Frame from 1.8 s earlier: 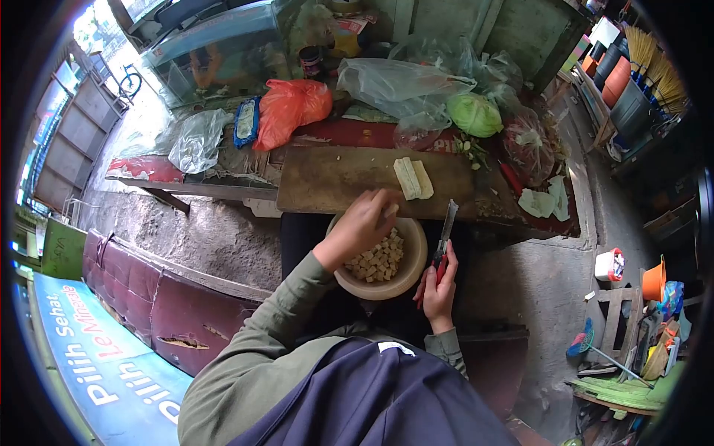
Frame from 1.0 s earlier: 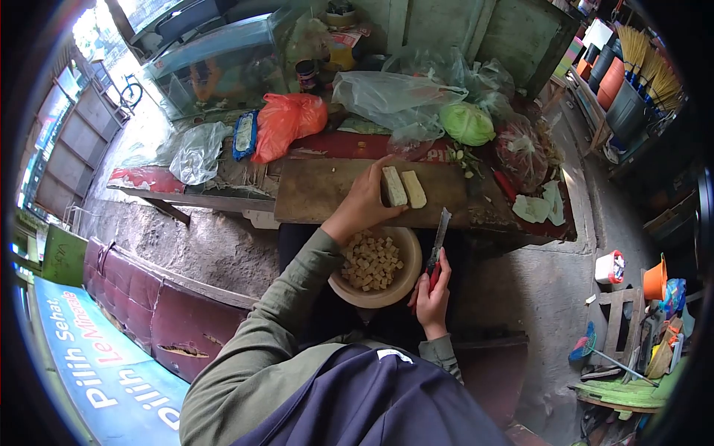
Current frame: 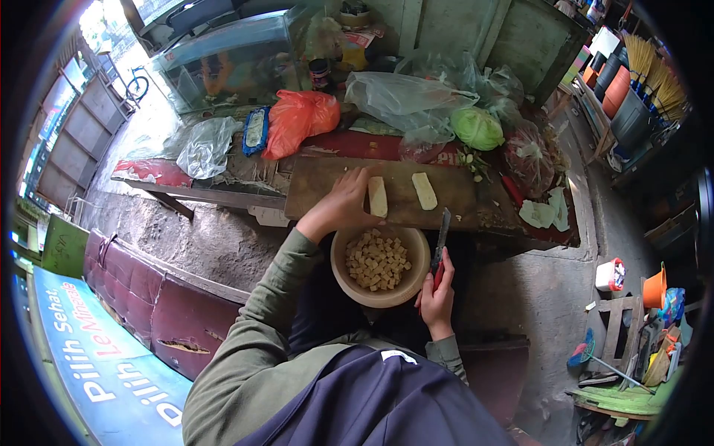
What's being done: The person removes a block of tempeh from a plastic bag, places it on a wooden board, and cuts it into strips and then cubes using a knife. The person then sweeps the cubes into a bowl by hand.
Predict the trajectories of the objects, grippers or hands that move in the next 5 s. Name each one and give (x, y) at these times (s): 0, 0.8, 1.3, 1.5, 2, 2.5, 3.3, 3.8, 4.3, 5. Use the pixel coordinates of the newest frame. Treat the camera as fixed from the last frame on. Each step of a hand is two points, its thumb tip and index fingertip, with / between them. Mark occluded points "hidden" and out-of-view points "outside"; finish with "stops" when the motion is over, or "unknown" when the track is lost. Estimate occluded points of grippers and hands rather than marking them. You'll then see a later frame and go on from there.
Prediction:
red-handled knife: (437, 256) (403, 224) (398, 221) (395, 220) (395, 221) (394, 210) (394, 214) (395, 225) (392, 226) (397, 232)
right hand: (430, 273)/(446, 248) (402, 242)/(406, 207) (397, 239)/(403, 201) (392, 241)/(398, 205) (393, 243)/(397, 209) (397, 235)/(397, 202) (400, 239)/(397, 213) (399, 250)/(398, 219) (390, 259)/(397, 222) (393, 254)/(400, 219)

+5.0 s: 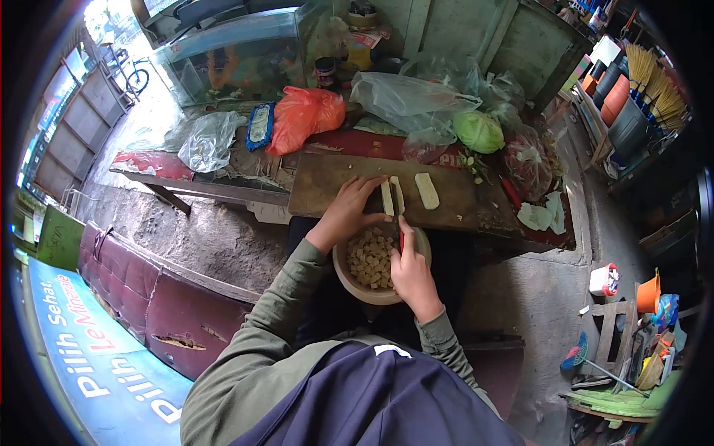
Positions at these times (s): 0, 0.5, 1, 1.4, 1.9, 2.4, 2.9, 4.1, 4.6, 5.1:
red-handled knife: (400, 230) (426, 231) (404, 231) (407, 226) (399, 228) (405, 225) (394, 230) (393, 228) (381, 228) (383, 227)
left hand: (388, 221)/(386, 175) (405, 213)/(389, 167) (371, 215)/(378, 175) (385, 210)/(383, 189) (387, 208)/(383, 190) (382, 199)/(377, 190) (384, 198)/(375, 194) (372, 194)/(366, 194) (372, 197)/(365, 195) (365, 196)/(359, 195)
right hand: (396, 252)/(404, 217) (420, 248)/(431, 215) (403, 248)/(406, 216) (405, 244)/(409, 208) (401, 249)/(403, 213) (403, 247)/(408, 210) (396, 253)/(400, 216) (392, 253)/(398, 214) (381, 259)/(386, 218) (385, 255)/(390, 215)

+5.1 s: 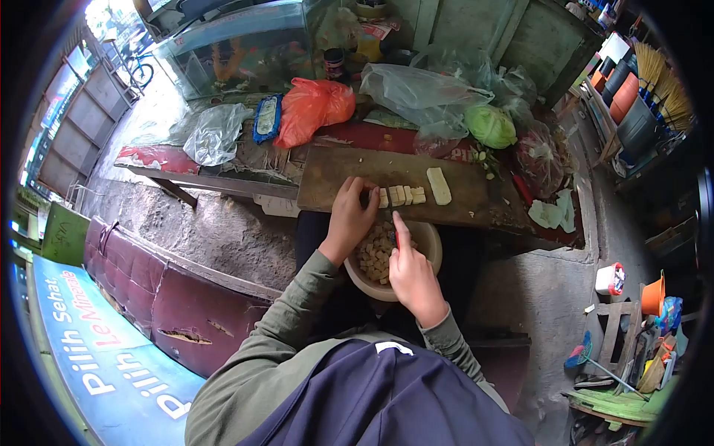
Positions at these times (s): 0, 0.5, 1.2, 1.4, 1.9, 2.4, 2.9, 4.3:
red-handled knife: (395, 223) (386, 227) (382, 227) (380, 227) (390, 242) (436, 231) (450, 252) (400, 219)
pale tempeh slice: (438, 186) (438, 186) (438, 186) (438, 186) (438, 186) (438, 186) (438, 186) (392, 196)
left hand: (376, 191)/(370, 189) (378, 192)/(371, 191) (371, 194)/(365, 193) (371, 194)/(364, 194) (372, 193)/(365, 193) (388, 177)/(395, 180) (399, 188)/(402, 185) (391, 215)/(385, 163)
right hand: (396, 252)/(403, 211) (386, 257)/(393, 216) (382, 259)/(388, 216) (380, 259)/(386, 217) (392, 263)/(394, 226) (436, 249)/(440, 225) (451, 271)/(453, 244) (403, 240)/(405, 207)

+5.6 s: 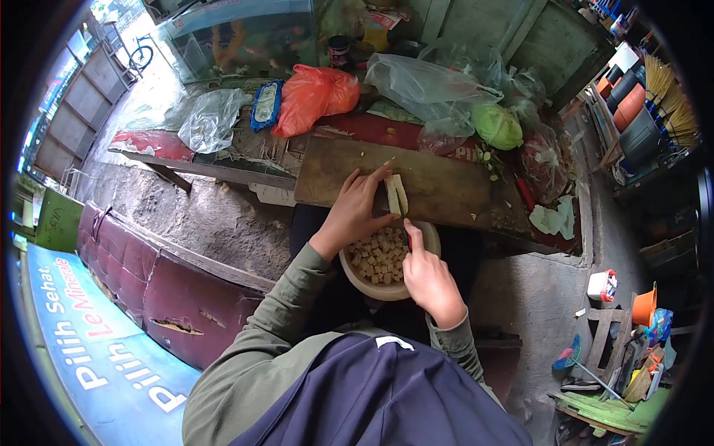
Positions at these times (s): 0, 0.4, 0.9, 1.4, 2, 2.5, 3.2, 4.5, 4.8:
red-handled knife: (405, 227) (403, 233) (435, 236) (421, 229) (417, 228) (415, 228) (405, 229) (395, 230) (393, 230)
left hand: (393, 218)/(388, 162) (391, 217)/(387, 160) (410, 225)/(391, 169) (394, 204)/(400, 164) (398, 204)/(402, 185) (400, 204)/(399, 183) (395, 203)/(394, 185) (381, 207)/(379, 186) (381, 206)/(379, 187)
right hand: (410, 257)/(410, 222) (404, 265)/(409, 227) (431, 256)/(440, 220) (418, 246)/(425, 210) (416, 250)/(423, 214) (416, 245)/(422, 211) (407, 251)/(412, 215) (397, 256)/(401, 218) (394, 255)/(399, 218)

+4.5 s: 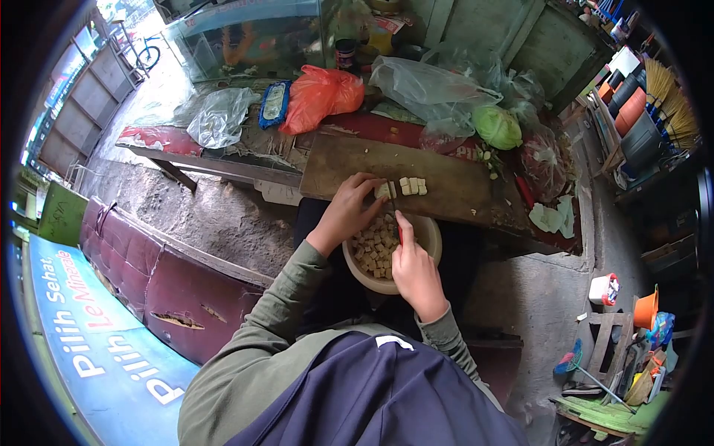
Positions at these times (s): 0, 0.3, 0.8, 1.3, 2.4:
red-handled knife: (397, 222) (395, 223) (390, 225) (406, 233) (465, 179)
left hand: (384, 201)/(382, 181) (384, 200)/(382, 181) (378, 200)/(376, 180) (378, 199)/(376, 181) (372, 286)/(385, 276)
right hand: (399, 248)/(403, 211) (396, 248)/(401, 212) (393, 251)/(396, 212) (406, 253)/(407, 218) (465, 186)/(479, 193)

